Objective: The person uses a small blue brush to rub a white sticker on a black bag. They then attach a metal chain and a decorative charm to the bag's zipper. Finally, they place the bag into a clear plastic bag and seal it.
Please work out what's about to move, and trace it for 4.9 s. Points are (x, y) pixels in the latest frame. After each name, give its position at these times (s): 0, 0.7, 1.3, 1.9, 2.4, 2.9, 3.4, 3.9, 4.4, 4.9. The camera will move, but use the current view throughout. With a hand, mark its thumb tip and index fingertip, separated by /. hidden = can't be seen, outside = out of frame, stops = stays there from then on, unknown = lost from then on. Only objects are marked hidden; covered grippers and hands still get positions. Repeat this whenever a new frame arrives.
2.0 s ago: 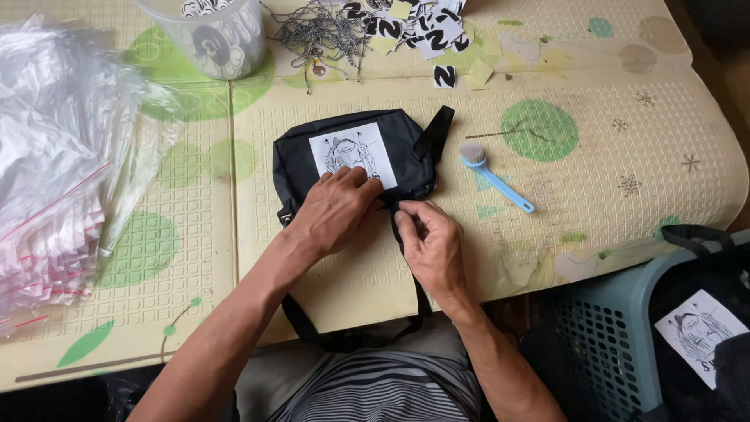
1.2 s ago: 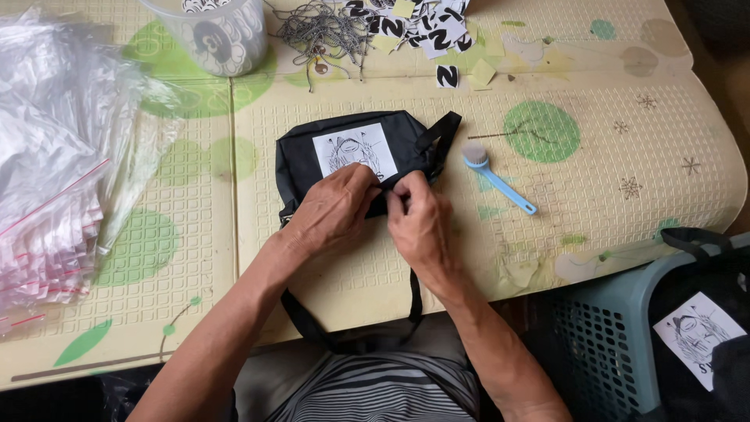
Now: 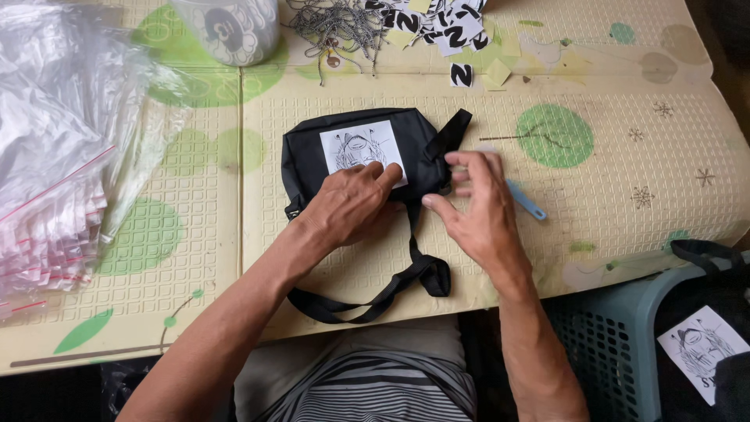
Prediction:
left hand: (384, 196)/(384, 188) (414, 281)/(390, 268) (424, 284)/(407, 273) (385, 206)/(378, 201) (384, 209)/(379, 200) (375, 200)/(377, 197) stops
right hand: (428, 200)/(450, 159) (440, 272)/(441, 256) (449, 234)/(439, 235) (433, 180)/(427, 191) (396, 213)/(423, 209) (425, 172)/(445, 143) (425, 207)/(448, 205) (414, 180)/(424, 180) (419, 168)/(413, 139) (412, 188)/(432, 145)

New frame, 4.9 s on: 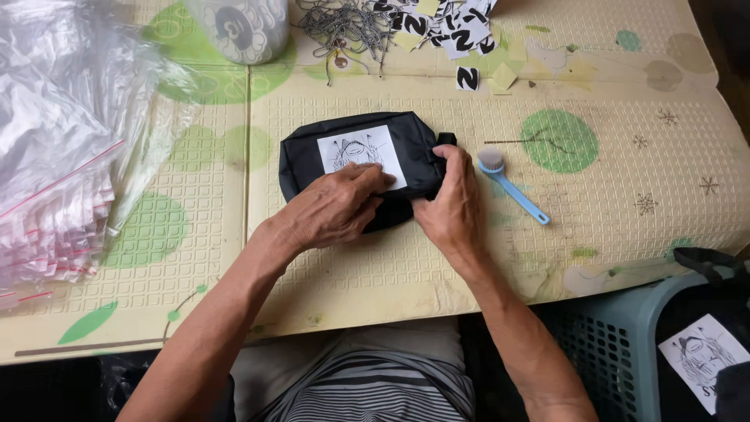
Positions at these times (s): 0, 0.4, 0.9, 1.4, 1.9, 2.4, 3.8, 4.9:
left hand: (381, 203)/(380, 195) (393, 210)/(392, 202) (389, 208)/(388, 200) (389, 197)/(390, 193) (391, 197)/(389, 196) (384, 186)/(386, 187) (393, 200)/(391, 194) (389, 207)/(387, 205)
right hand: (416, 189)/(438, 147) (396, 172)/(434, 133) (401, 176)/(444, 126) (421, 212)/(432, 210) (406, 220)/(390, 217) (372, 219)/(371, 219) (405, 209)/(443, 198) (429, 203)/(436, 203)

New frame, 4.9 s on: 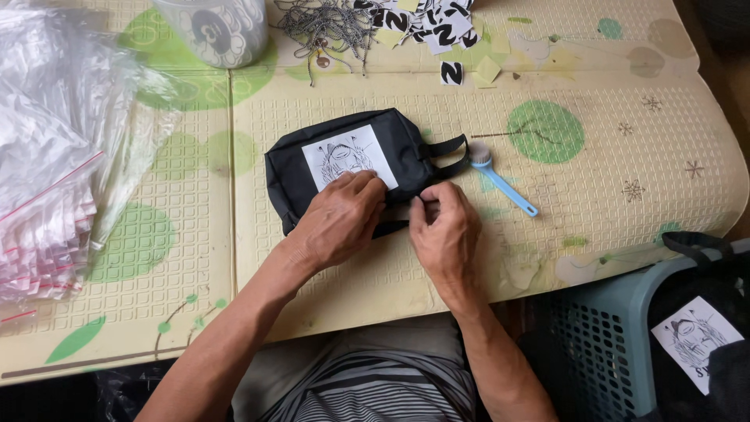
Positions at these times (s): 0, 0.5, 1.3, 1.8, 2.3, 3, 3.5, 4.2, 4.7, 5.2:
black bag with white printed label: (347, 165) (346, 169) (336, 178) (347, 184) (345, 184) (347, 183) (346, 185) (346, 183) (346, 184) (331, 180)
left hand: (378, 206)/(376, 204) (381, 209)/(380, 209) (378, 217)/(388, 213) (387, 227)/(386, 220) (384, 233)/(391, 221) (392, 220)/(389, 218) (396, 229)/(388, 220) (396, 215)/(400, 205) (391, 215)/(402, 209) (370, 220)/(380, 212)
right hand: (418, 200)/(425, 199) (435, 185)/(442, 169) (423, 189)/(437, 178) (410, 175)/(425, 154) (432, 204)/(440, 204) (394, 221)/(409, 224) (407, 223)/(410, 226) (428, 206)/(432, 211) (436, 199)/(444, 204) (372, 197)/(375, 163)

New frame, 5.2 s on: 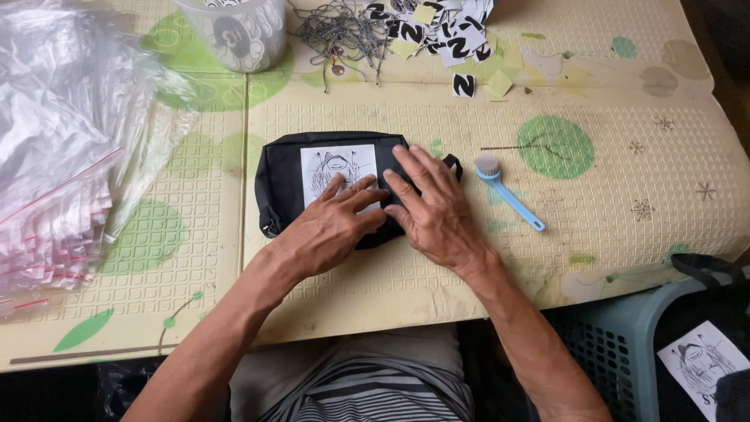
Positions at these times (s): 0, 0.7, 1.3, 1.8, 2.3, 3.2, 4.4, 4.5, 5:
left hand: (376, 228)/(386, 219) (396, 178)/(385, 173) (379, 161)/(377, 161) (375, 157)/(378, 157) (375, 155)/(379, 155) (373, 129)/(374, 132) (376, 134)/(380, 136) (375, 135)/(379, 136) (371, 129)/(372, 132)
right hand: (379, 205)/(383, 171) (380, 96)/(382, 99) (343, 44)/(346, 58) (352, 17)/(352, 20) (337, 41)/(337, 46) outside (332, 52)/(332, 51) (332, 48)/(335, 50) outside

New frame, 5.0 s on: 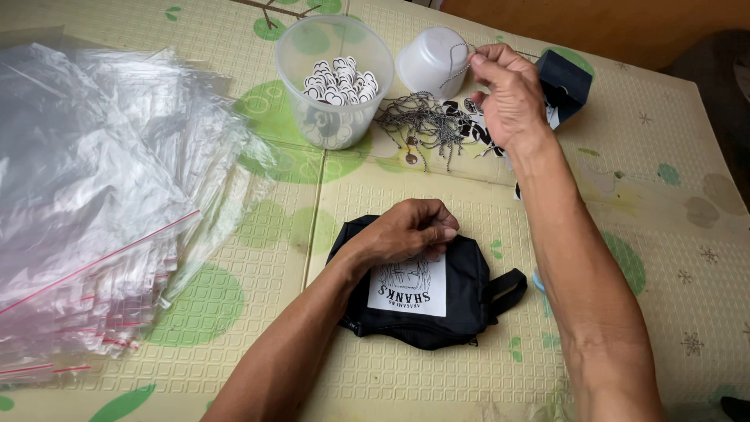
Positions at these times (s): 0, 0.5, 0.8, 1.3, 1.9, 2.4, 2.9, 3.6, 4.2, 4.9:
thin metal chain: (459, 66) (439, 173) (427, 191) (420, 186) (424, 193) (422, 192) (426, 189) (433, 188) (440, 198) (433, 197)
left hand: (453, 234)/(452, 236) (430, 177)/(426, 165) (421, 170)/(411, 160) (415, 166)/(403, 160) (422, 173)/(406, 160) (414, 171)/(397, 162) (428, 176)/(410, 168) (426, 181)/(410, 167) (427, 184)/(410, 174) (430, 187)/(417, 180)
right hand: (471, 61)/(477, 57) (452, 172)/(451, 173) (437, 197)/(435, 197) (421, 192)/(420, 192) (423, 191)/(424, 192) (427, 193)/(425, 189) (423, 196)/(439, 177) (447, 188)/(443, 190) (430, 199)/(443, 186) (445, 198)/(444, 199)

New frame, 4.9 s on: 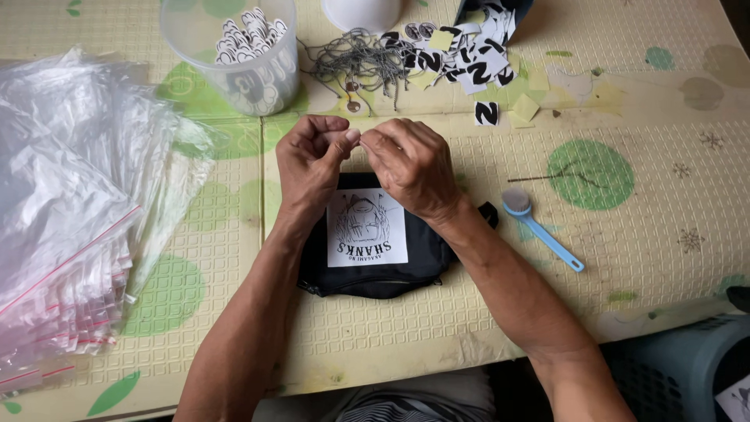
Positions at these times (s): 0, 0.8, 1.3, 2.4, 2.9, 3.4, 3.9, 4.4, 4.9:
thin metal chain: (359, 140) (477, 286) (461, 293) (440, 282) (439, 282) (440, 282) (441, 281) (446, 289) (447, 290)
left hand: (356, 130)/(345, 125) (450, 301)/(453, 298) (438, 290)/(441, 286) (426, 274)/(431, 266) (425, 280)/(438, 273) stops
right hand: (364, 137)/(364, 139) (482, 285)/(481, 292) (470, 291)/(470, 295) (445, 279)/(445, 287) (444, 279)/(446, 288) (442, 281)/(444, 289) (439, 284)/(441, 283) stops

